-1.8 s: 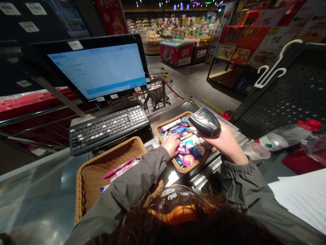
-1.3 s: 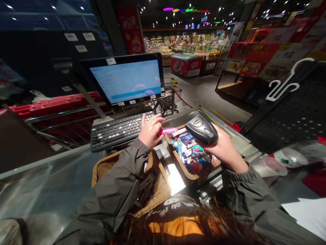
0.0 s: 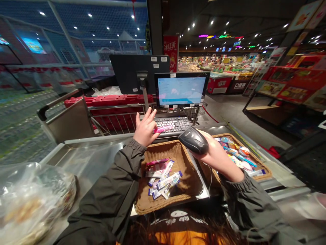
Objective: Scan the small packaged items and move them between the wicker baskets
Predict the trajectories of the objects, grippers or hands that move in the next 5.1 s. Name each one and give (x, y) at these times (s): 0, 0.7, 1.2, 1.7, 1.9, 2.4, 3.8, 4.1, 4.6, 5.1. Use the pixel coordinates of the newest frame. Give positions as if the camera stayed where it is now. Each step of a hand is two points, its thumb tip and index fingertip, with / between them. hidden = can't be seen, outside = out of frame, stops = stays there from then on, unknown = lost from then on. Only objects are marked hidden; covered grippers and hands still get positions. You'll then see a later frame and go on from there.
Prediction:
black barcode scanner: (194, 142) (196, 144) (219, 142) (265, 137) (267, 138) (256, 133) (192, 143) (193, 141) (195, 145) (200, 148)
pink snack packet: (165, 129) (169, 163) (171, 173) stops
thin brown snack stick: hidden hidden hidden hidden hidden (217, 140) (170, 122) (170, 125) (173, 143) (174, 163)
left hand: (158, 132)/(156, 132) (165, 164)/(165, 162) (170, 169)/(170, 167) (214, 156)/(210, 153) (216, 156)/(214, 155) (212, 142)/(213, 141) (161, 125)/(161, 122) (161, 128)/(161, 125) (165, 143)/(165, 141) (171, 163)/(172, 162)
right hand: (193, 151)/(190, 134) (195, 153)/(193, 141) (215, 151)/(215, 142) (254, 145)/(259, 138) (257, 145)/(260, 138) (249, 140)/(251, 131) (193, 154)/(188, 133) (193, 151)/(189, 137) (195, 155)/(193, 140) (199, 157)/(197, 142)

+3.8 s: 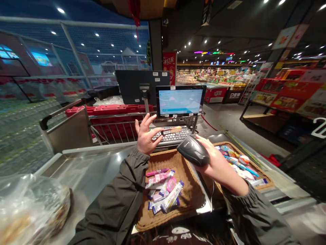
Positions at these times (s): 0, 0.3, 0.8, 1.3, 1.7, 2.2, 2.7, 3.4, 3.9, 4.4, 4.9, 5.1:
black barcode scanner: (194, 152) (194, 149) (196, 153) (201, 156) (210, 156) (257, 150) (262, 149) (244, 142) (214, 147) (203, 151) stops
thin brown snack stick: (171, 131) (172, 134) (174, 151) (174, 173) stops
green and teal snack packet: hidden hidden hidden hidden hidden hidden hidden (213, 135) (187, 124) (177, 127) (173, 133) (173, 139)
left hand: (162, 134)/(162, 131) (162, 137)/(163, 134) (167, 152)/(167, 150) (172, 172)/(173, 171) (175, 170)/(178, 168) (213, 167)/(214, 159) (234, 171)/(229, 166) (206, 139)/(205, 134) (181, 131)/(178, 124) (172, 133)/(169, 127) (168, 139)/(166, 133) (167, 144)/(166, 138)
right hand: (194, 162)/(189, 142) (195, 160)/(190, 146) (196, 163)/(193, 149) (200, 166)/(197, 150) (211, 165)/(207, 152) (249, 157)/(253, 148) (255, 156)/(256, 147) (239, 152)/(240, 138) (212, 155)/(210, 139) (201, 160)/(200, 141) (199, 159)/(198, 143) (199, 158)/(198, 144)

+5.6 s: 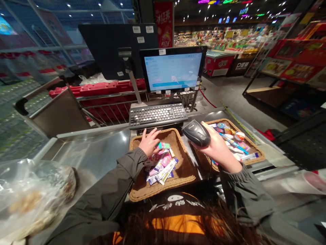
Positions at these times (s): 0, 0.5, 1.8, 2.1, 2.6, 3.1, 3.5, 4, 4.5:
black barcode scanner: (197, 134) (223, 134) (275, 126) (276, 126) (229, 124) (198, 132) (192, 137) (187, 141) (194, 138)
green and teal snack packet: (164, 146) (159, 155) stops
white and pale pink snack packet: hidden hidden (235, 148) (231, 135) (196, 106) (175, 110) (169, 111) (164, 113) (164, 123)
left hand: (159, 148)/(159, 145) (154, 157)/(157, 153) (233, 152)/(227, 148) (226, 139)/(225, 134) (190, 111)/(187, 105) (169, 115)/(168, 108) (163, 116)/(161, 109) (158, 118)/(156, 113) (158, 128)/(156, 122)
right hand: (194, 143)/(193, 128) (217, 144)/(221, 126) (261, 134)/(273, 119) (262, 134)/(274, 118) (225, 133)/(224, 118) (198, 143)/(194, 129) (192, 147)/(187, 133) (191, 151)/(182, 134) (195, 148)/(190, 134)

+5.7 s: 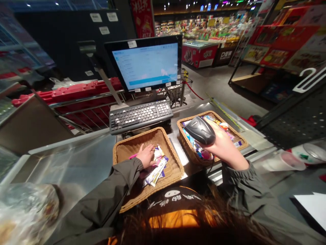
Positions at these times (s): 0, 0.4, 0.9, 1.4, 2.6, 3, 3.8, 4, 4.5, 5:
black barcode scanner: (200, 131) (236, 125) (248, 124) (240, 124) (176, 141) (164, 147) (166, 147) (169, 147) (185, 143) (235, 132)
pink and white candy egg: (207, 154) (207, 154) (207, 154) (208, 150) (139, 120) (129, 124) (142, 141) (148, 152) (150, 169) hidden
left hand: (157, 162)/(156, 154) (194, 154)/(192, 145) (207, 147)/(206, 146) (206, 152)/(207, 148) (144, 126)/(137, 123) (134, 131)/(128, 126) (143, 150)/(139, 142) (147, 159)/(145, 152) (146, 174)/(148, 168) (175, 153)/(175, 143)
right hand: (198, 140)/(197, 124) (228, 134)/(233, 117) (237, 134)/(243, 118) (233, 133)/(238, 116) (178, 150)/(169, 136) (167, 157)/(156, 143) (169, 159)/(162, 148) (172, 158)/(164, 146) (186, 153)/(180, 141) (228, 142)/(231, 127)

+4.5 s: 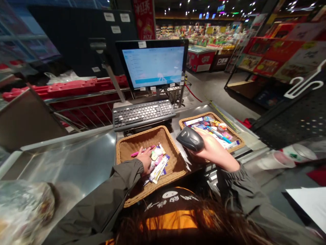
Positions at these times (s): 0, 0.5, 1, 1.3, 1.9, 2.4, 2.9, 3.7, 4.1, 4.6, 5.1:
black barcode scanner: (191, 140) (236, 130) (246, 128) (243, 127) (208, 127) (185, 130) (178, 132) (172, 136) (176, 136) (225, 128) (251, 126)
pink and white candy egg: (151, 167) hidden hidden hidden (151, 182) stops
white and purple stick packet: hidden hidden (206, 135) (207, 132) (184, 107) (163, 104) (154, 110) (155, 152) (155, 159) hidden hidden
left hand: (149, 171)/(150, 165) (178, 150)/(178, 141) (202, 141)/(200, 137) (198, 131)/(198, 132) (169, 111)/(169, 110) (145, 112)/(145, 109) (138, 119)/(137, 115) (148, 150)/(149, 150) (148, 164)/(150, 159) (166, 157)/(168, 145) (210, 142)/(211, 140)
right hand: (192, 149)/(186, 137) (230, 139)/(232, 126) (241, 136)/(244, 122) (238, 134)/(239, 121) (208, 135)/(202, 120) (186, 141)/(177, 124) (180, 143)/(173, 127) (173, 146)/(167, 136) (177, 146)/(172, 135) (217, 137)/(221, 123) (241, 133)/(248, 120)

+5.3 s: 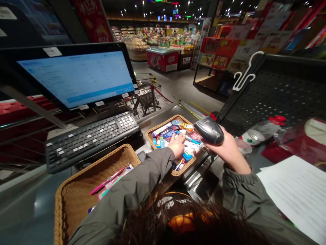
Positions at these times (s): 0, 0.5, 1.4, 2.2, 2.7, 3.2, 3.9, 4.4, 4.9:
black barcode scanner: (209, 131) (207, 129) (195, 132) (141, 150) (134, 158) (126, 163) (122, 173) (136, 166) (193, 139)
white and purple stick packet: hidden (184, 139) (162, 118) (103, 134) (91, 142) (92, 156) (106, 180) (114, 183) hidden
left hand: (183, 148)/(183, 149) (175, 140)/(175, 143) (151, 131)/(150, 134) (86, 153)/(85, 160) (70, 165)/(72, 170) (70, 176)/(70, 182) (93, 189)/(94, 193) (99, 191)/(101, 192) (143, 167)/(142, 158)
right hand: (202, 139)/(206, 125) (200, 137)/(203, 122) (188, 144)/(192, 124) (143, 163)/(137, 148) (136, 170)/(128, 153) (129, 177)/(121, 164) (122, 187)/(116, 170) (135, 178)/(130, 158) (183, 152)/(189, 135)

